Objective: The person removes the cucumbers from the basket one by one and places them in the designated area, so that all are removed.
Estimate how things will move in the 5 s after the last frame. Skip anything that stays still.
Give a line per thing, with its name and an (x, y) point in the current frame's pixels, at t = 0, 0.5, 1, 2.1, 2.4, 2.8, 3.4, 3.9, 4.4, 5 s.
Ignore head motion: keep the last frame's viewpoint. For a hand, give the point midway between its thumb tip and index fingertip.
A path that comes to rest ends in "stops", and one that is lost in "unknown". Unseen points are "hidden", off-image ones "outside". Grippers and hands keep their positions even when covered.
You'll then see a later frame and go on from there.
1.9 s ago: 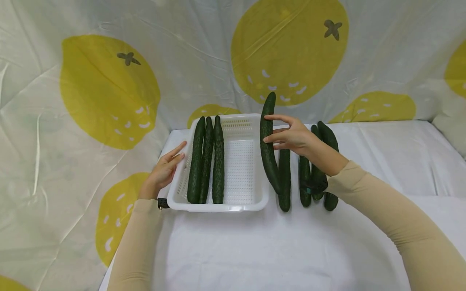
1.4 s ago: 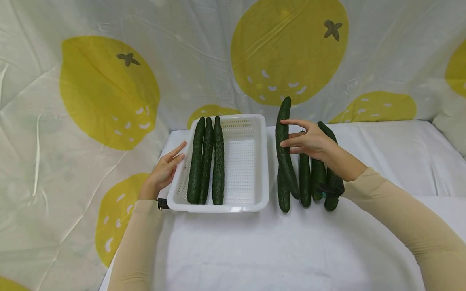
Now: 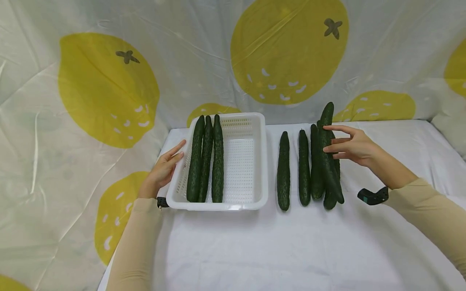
curved dark green cucumber: (327, 154) (342, 155) (350, 158) (348, 162) (347, 161) (348, 161) (351, 166) stops
right hand: (319, 137) (335, 139) (342, 142) (343, 149) (341, 149) (340, 149) (351, 150) (353, 151) (357, 138) (324, 121)

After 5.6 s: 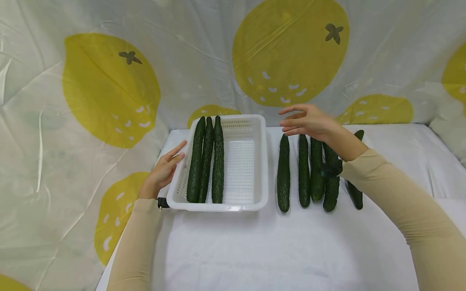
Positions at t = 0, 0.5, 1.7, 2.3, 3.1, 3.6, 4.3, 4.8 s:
bumpy tapered green cucumber: (218, 160) (218, 160) (218, 160) (218, 160) (219, 159) (218, 159) (223, 156) (227, 149)
right hand: (277, 117) (250, 122) (212, 140) (211, 146) (210, 149) (210, 148) (216, 143) (220, 133)

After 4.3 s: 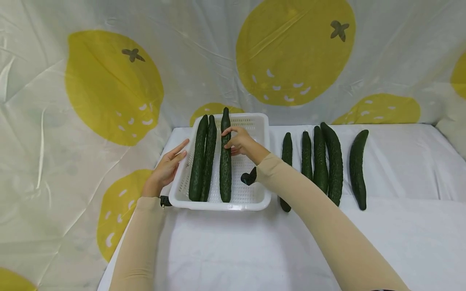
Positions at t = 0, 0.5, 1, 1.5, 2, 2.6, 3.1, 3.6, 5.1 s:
bumpy tapered green cucumber: (226, 155) (229, 148) (239, 139) (251, 135) (275, 139) (308, 146) (325, 152) (337, 157) (376, 164)
right hand: (219, 142) (222, 131) (234, 121) (247, 116) (271, 117) (306, 121) (321, 129) (334, 135) (372, 144)

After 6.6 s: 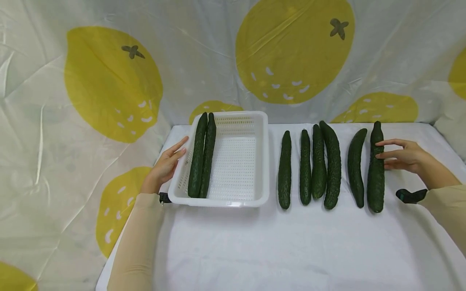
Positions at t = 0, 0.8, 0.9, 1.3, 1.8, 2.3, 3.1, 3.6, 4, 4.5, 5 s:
right hand: (374, 151) (372, 149) (373, 147) (370, 135) (345, 130) (321, 128) (278, 125) (255, 125) (233, 125) (213, 128) (197, 138)

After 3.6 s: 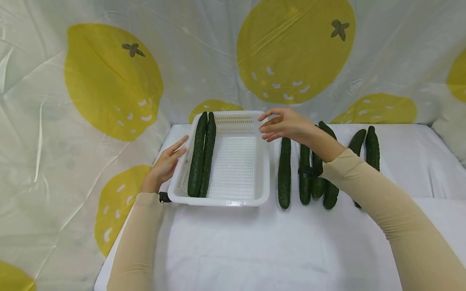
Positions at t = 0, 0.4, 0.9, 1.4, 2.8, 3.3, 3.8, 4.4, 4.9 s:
thick straight green cucumber: (197, 154) (197, 154) (197, 154) (197, 154) (198, 155) (198, 155) (198, 155) (200, 152) (204, 143)
right hand: (256, 125) (234, 124) (214, 127) (197, 137) (188, 148) (188, 149) (188, 148) (189, 145) (194, 135)

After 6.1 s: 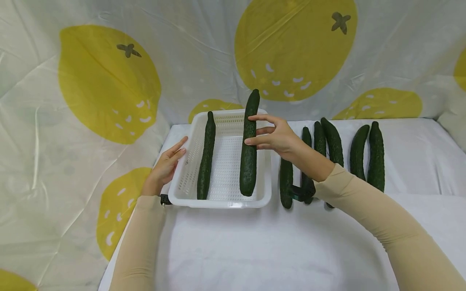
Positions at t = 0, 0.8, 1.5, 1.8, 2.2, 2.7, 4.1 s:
thick straight green cucumber: (249, 143) (285, 147) (325, 148) (339, 146) (359, 143) (379, 146) (401, 161)
right hand: (244, 129) (281, 132) (320, 133) (336, 132) (358, 129) (377, 132) (395, 146)

